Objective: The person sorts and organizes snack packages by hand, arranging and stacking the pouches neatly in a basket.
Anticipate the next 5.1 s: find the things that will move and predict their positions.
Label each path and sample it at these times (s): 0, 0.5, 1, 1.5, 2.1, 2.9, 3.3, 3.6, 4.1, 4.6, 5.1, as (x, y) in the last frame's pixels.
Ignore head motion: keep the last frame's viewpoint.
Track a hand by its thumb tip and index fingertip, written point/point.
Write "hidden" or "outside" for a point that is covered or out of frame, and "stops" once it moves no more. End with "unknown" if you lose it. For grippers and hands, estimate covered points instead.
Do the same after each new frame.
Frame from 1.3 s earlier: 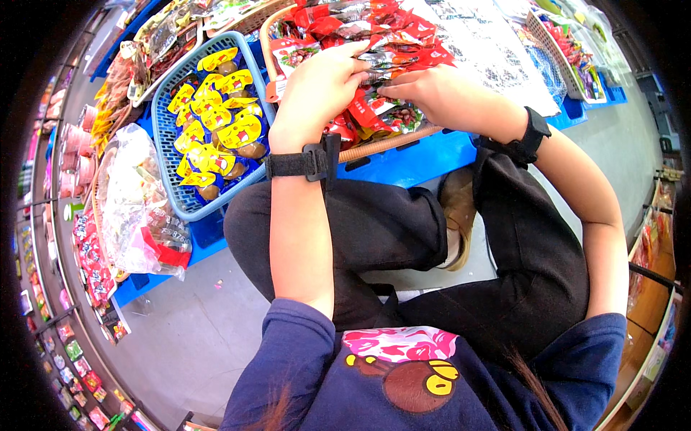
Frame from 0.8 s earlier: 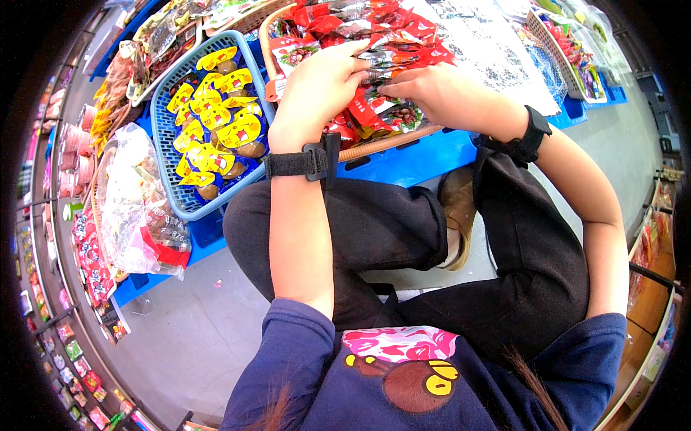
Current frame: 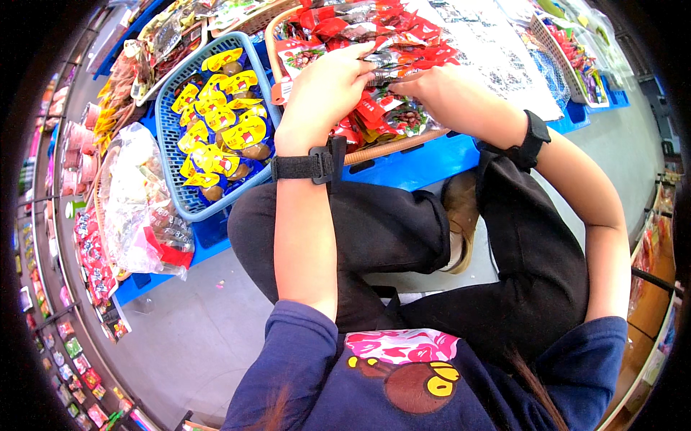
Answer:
red snack pouch: (406, 72) (401, 58) (404, 60) (379, 70) hidden hidden hidden hidden hidden hidden hidden
red snack pouch: (298, 57) (298, 57) (298, 57) (272, 9) (367, 49) (448, 42) (446, 34) (416, 92) (414, 84) (410, 77) (402, 75)
left hand: (369, 70)/(370, 60) (372, 70)/(371, 55) (372, 65)/(371, 52) (304, 18)/outside (354, 10)/outside (404, 84)/(394, 62) (398, 97)/(398, 74) (393, 93)/(396, 77) (386, 79)/(392, 66) (373, 69)/(379, 57) (381, 74)/(379, 59)
right hand: (424, 92)/(399, 81) (418, 86)/(409, 79) (413, 86)/(415, 85) (415, 75)/(393, 64) (393, 58)/(391, 26) (453, 23)/(446, 6) (446, 35)/(435, 0) (432, 89)/(410, 71) (427, 117)/(424, 101) (432, 108)/(427, 95) (427, 89)/(426, 84)

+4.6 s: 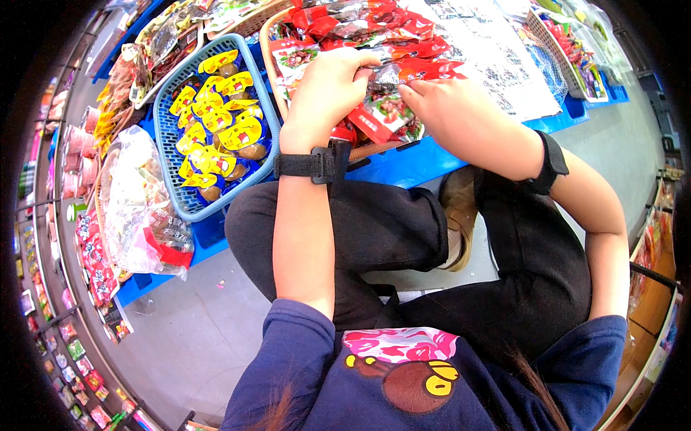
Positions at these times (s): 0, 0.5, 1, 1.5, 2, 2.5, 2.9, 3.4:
red snack pouch: (402, 74) (393, 72) (396, 77) (393, 68) (393, 70) (392, 54) stops
red snack pouch: hidden (396, 118) (396, 118) (396, 118) (396, 118) (396, 118) (393, 117) (378, 80)
left hand: (367, 67)/(373, 56) (374, 73)/(372, 58) (380, 74)/(373, 62) (377, 69)/(373, 62) (393, 88)/(379, 65) (389, 99)/(381, 63) (388, 101)/(383, 65) (371, 75)/(364, 58)
right hand: (426, 105)/(421, 92) (421, 86)/(420, 82) (418, 100)/(414, 98) (414, 82)/(411, 74) (406, 80)/(408, 69) (415, 123)/(409, 93) (431, 136)/(421, 115) (424, 87)/(417, 73)

